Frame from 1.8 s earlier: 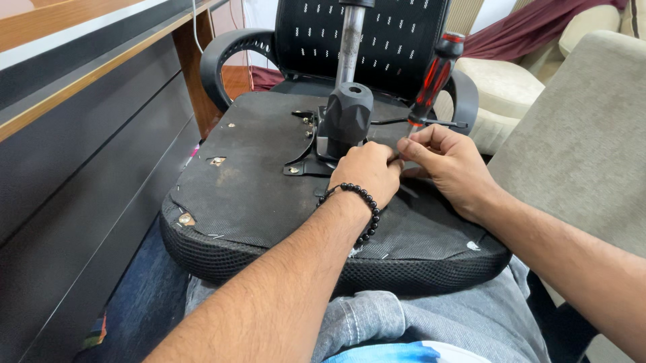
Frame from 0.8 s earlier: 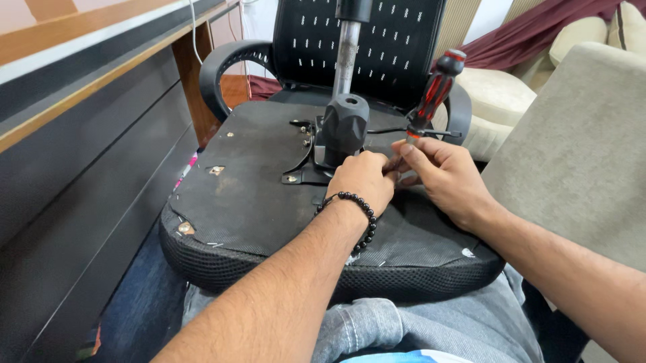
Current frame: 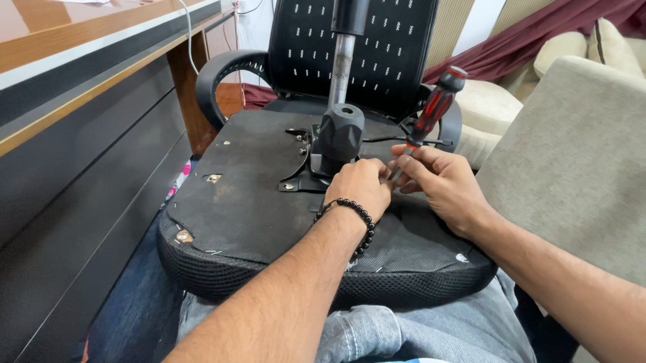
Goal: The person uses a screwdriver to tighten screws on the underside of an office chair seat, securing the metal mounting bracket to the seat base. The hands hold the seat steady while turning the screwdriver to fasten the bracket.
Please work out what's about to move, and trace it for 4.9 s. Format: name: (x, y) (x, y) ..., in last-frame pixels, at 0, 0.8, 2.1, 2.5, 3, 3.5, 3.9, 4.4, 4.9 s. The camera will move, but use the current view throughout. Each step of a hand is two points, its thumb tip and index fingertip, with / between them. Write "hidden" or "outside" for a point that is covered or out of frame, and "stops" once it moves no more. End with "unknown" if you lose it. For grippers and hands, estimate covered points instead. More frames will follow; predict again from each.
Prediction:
red and black screwdriver: (427, 119) (429, 124) (424, 116) (418, 115) (413, 123) (416, 117) (422, 114) (418, 112) (416, 113)
right hand: (405, 160)/(393, 153) (404, 162)/(398, 164) (403, 158)/(387, 154) (398, 160)/(387, 165) (389, 167)/(376, 164) (396, 164)/(382, 163) (396, 161)/(386, 162) (395, 159)/(393, 164) (396, 159)/(386, 162)

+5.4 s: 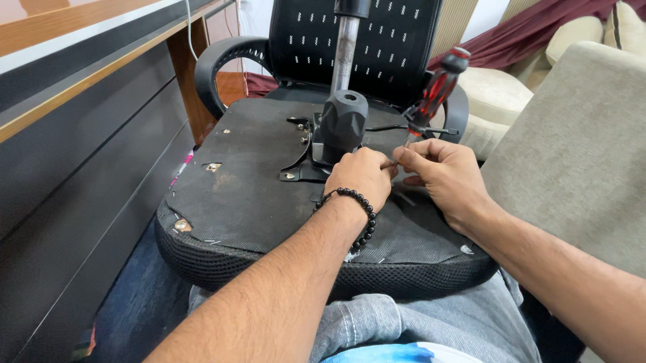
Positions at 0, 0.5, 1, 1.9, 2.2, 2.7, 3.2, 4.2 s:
right hand: (402, 151)/(400, 159) (400, 150)/(400, 149) (404, 147)/(392, 150) (404, 146)/(401, 151) (407, 143)/(398, 147) (405, 145)/(393, 152) (402, 147)/(403, 152) (405, 150)/(395, 146)

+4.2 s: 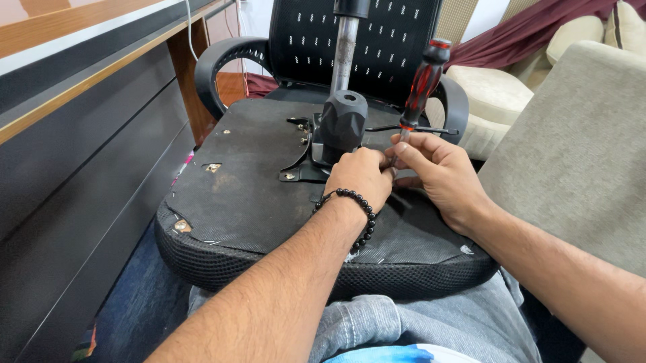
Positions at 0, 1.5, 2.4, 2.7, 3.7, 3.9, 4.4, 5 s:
right hand: (403, 148)/(393, 144) (405, 149)/(393, 149) (401, 151)/(390, 149) (400, 148)/(391, 150) (396, 148)/(391, 153) (398, 149)/(393, 152) (393, 150)/(388, 151) (389, 150)/(382, 153)

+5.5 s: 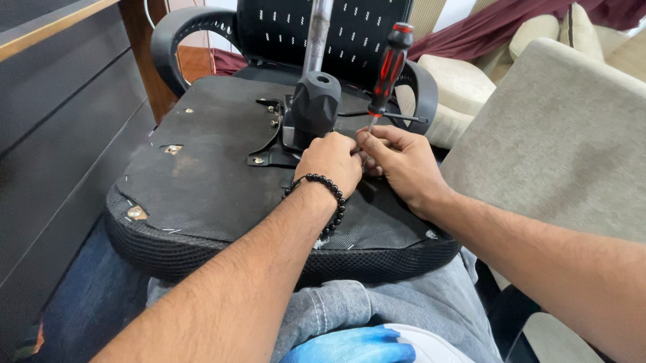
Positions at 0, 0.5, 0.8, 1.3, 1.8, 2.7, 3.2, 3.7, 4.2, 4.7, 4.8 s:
red and black screwdriver: (384, 86) (388, 85) (395, 89) (380, 86) (380, 84) (388, 87) (388, 85) (392, 88) stops
left hand: (362, 155)/(357, 156) (362, 154)/(358, 154) (364, 154)/(359, 155) (365, 151)/(359, 155) (364, 154)/(359, 156) (370, 154)/(363, 155) (367, 154)/(364, 154) (371, 159)/(359, 151) (371, 156)/(364, 153) (375, 153)/(368, 157) (376, 153)/(368, 154)
right hand: (364, 139)/(355, 143) (364, 139)/(355, 143) (364, 140)/(365, 148) (365, 143)/(359, 148) (370, 138)/(365, 136) (371, 139)/(365, 139) (372, 133)/(366, 136) (371, 134)/(367, 139) (377, 133)/(363, 133) (371, 133)/(369, 144) (373, 132)/(360, 137)

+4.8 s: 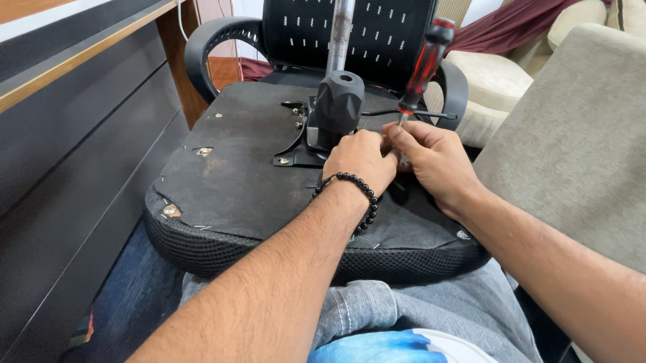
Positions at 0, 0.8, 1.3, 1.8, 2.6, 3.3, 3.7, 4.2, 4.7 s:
red and black screwdriver: (418, 81) (415, 80) (419, 83) (413, 80) (397, 83) (410, 83) (425, 88) (437, 87) (354, 84)
left hand: (398, 151)/(389, 153) (391, 152)/(386, 150) (389, 155)/(383, 153) (388, 158)/(378, 151) (388, 161)/(377, 153) (398, 162)/(381, 160) (386, 152)/(377, 156) (299, 146)/(285, 148) (294, 151)/(286, 147)
right hand: (394, 128)/(381, 135) (392, 129)/(384, 135) (391, 128)/(390, 140) (391, 127)/(382, 126) (394, 130)/(379, 126) (389, 128)/(392, 135) (396, 129)/(391, 128) (393, 128)/(400, 115) (318, 119)/(331, 92)

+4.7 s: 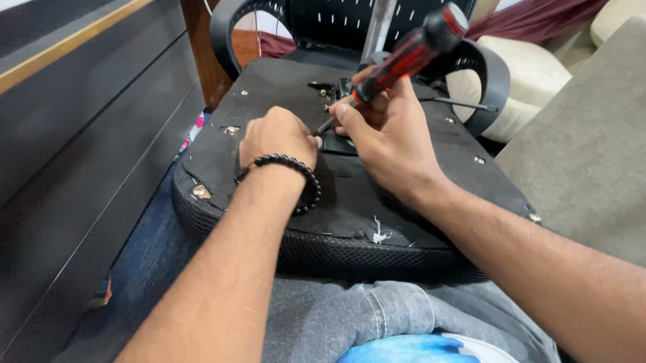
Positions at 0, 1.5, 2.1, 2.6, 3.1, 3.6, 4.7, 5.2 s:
red and black screwdriver: (386, 75) (359, 66) (345, 53) (336, 49) (347, 43) (332, 30) (336, 12) (325, 27)
left hand: (314, 142)/(306, 136) (307, 145)/(309, 134) (314, 129)/(306, 129) (317, 126)/(307, 128) (312, 123)/(305, 124) (313, 123)/(305, 122) (315, 113)/(316, 116) (320, 118)/(303, 129)
right hand: (344, 111)/(360, 82) (330, 109)/(344, 72) (325, 102)/(333, 64) (320, 95)/(326, 70) (321, 93)/(332, 69) (307, 60)/(317, 39) outside outside

